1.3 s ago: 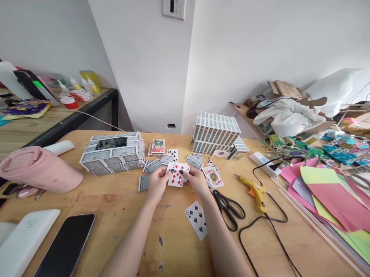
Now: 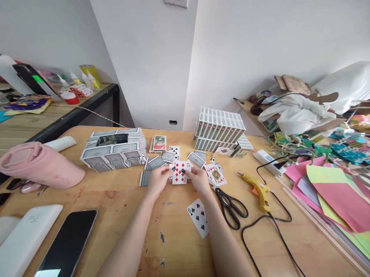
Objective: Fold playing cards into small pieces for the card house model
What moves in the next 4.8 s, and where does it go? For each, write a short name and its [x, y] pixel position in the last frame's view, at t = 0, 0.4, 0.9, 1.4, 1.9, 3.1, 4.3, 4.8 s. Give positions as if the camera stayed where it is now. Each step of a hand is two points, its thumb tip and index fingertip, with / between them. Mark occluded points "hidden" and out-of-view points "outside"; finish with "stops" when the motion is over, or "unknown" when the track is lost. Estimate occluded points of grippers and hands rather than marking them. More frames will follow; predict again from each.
black-suit number playing card: [188, 168] [188, 169] [188, 168] [188, 170] [188, 169] [188, 168] [189, 178] [190, 180]
left hand: [174, 170]/[176, 169] [175, 170]/[176, 169] [171, 172]/[173, 171] [174, 174]/[176, 171] [178, 173]/[177, 172] [176, 167]/[175, 171] [178, 172]/[178, 178] [178, 171]/[180, 169]
right hand: [184, 170]/[185, 175] [184, 170]/[187, 176] [184, 171]/[189, 177] [185, 171]/[188, 178] [184, 172]/[189, 179] [184, 171]/[184, 173] [187, 168]/[190, 157] [191, 164]/[189, 163]

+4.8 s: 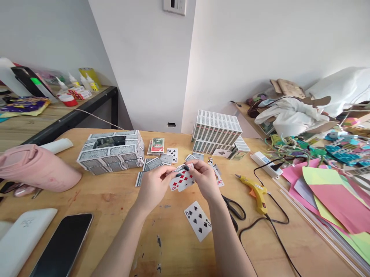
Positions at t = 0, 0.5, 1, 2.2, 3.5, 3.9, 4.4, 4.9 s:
nine of diamonds playing card: [182, 179] [178, 180] [176, 183] [184, 184] [176, 183] [177, 178] [176, 173] [175, 175]
black-suit number playing card: [187, 182] hidden hidden hidden [174, 191] [170, 182] [166, 175] [165, 178]
left hand: [175, 174]/[177, 172] [170, 173]/[175, 174] [169, 172]/[173, 173] [176, 177]/[180, 180] [171, 167]/[169, 175] [173, 172]/[172, 173] [176, 173]/[173, 169] [176, 175]/[173, 172]
right hand: [187, 166]/[186, 166] [186, 171]/[185, 173] [180, 176]/[177, 177] [186, 173]/[184, 175] [181, 173]/[185, 175] [181, 171]/[180, 167] [182, 171]/[183, 171] [182, 173]/[182, 174]

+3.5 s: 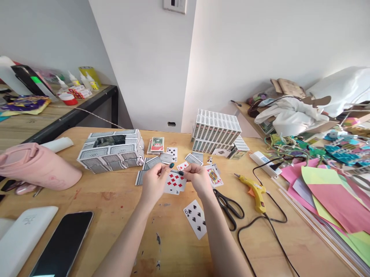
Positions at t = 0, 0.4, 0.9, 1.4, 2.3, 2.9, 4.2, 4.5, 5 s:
nine of diamonds playing card: [176, 182] [176, 177] [176, 172] [175, 173] [175, 176] [176, 174] [176, 172] [176, 174] [173, 174]
black-suit number playing card: [173, 189] [170, 181] [166, 173] [165, 176] [165, 177] [166, 174] [167, 170] hidden hidden
left hand: [171, 166]/[169, 174] [173, 171]/[172, 172] [176, 172]/[172, 168] [176, 174]/[172, 170] [176, 177]/[172, 171] [175, 175]/[172, 171] [168, 171]/[170, 164] [168, 170]/[171, 167] [168, 169]/[170, 170]
right hand: [180, 172]/[185, 174] [181, 170]/[180, 166] [182, 170]/[182, 170] [181, 172]/[181, 172] [180, 173]/[181, 175] [182, 172]/[183, 172] [183, 173]/[181, 176] [182, 176]/[180, 178] [184, 178]/[180, 181]

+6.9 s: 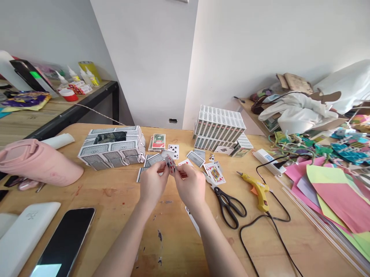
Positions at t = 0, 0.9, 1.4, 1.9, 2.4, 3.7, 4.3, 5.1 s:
nine of diamonds playing card: [171, 165] [176, 164] [176, 165] [179, 166] [175, 164] [179, 169] [184, 174] [178, 179]
left hand: [168, 167]/[170, 165] [172, 168]/[173, 167] [170, 169]/[171, 171] [171, 170]/[173, 172] [169, 170]/[170, 173] [170, 164]/[169, 170] [177, 170]/[178, 175] [170, 166]/[172, 173]
right hand: [179, 171]/[176, 174] [182, 169]/[179, 172] [183, 170]/[180, 172] [188, 168]/[185, 171] [180, 171]/[177, 173] [183, 171]/[186, 171] [192, 163]/[190, 164] [188, 175]/[177, 170]

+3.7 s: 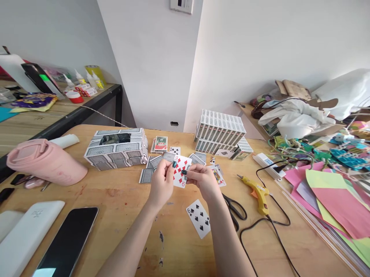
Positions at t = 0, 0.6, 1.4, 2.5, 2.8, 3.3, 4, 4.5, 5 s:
nine of diamonds playing card: [181, 171] [186, 175] [181, 180] [186, 175] [186, 168] [178, 165] [185, 171] [187, 172] [183, 169]
left hand: [173, 166]/[172, 171] [179, 171]/[180, 176] [173, 167]/[174, 174] [176, 179]/[181, 175] [174, 172]/[176, 158] [170, 165]/[170, 163] [179, 172]/[185, 169] [177, 173]/[182, 164] [176, 168]/[178, 158]
right hand: [185, 172]/[188, 173] [194, 165]/[192, 166] [190, 176]/[179, 171] [196, 171]/[187, 161] [199, 166]/[195, 157] [182, 170]/[181, 171] [194, 168]/[187, 168] [197, 163]/[193, 158] [193, 166]/[186, 163]

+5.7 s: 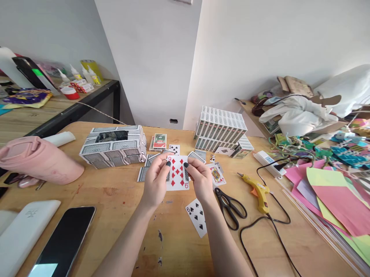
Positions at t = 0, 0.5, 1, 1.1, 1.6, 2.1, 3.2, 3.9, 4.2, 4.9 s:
left hand: [171, 164]/[173, 156] [170, 165]/[172, 160] [170, 163]/[173, 155] [170, 163]/[173, 155] [169, 166]/[174, 157] [172, 166]/[175, 160] [175, 166]/[179, 161] [172, 168]/[180, 163] [177, 164]/[177, 163] [173, 164]/[176, 165]
right hand: [186, 165]/[181, 163] [186, 165]/[183, 164] [186, 163]/[183, 154] [186, 162]/[183, 155] [185, 164]/[181, 158] [188, 165]/[183, 164] [190, 168]/[189, 169] [184, 165]/[186, 172] [182, 164]/[184, 170] [180, 169]/[180, 173]

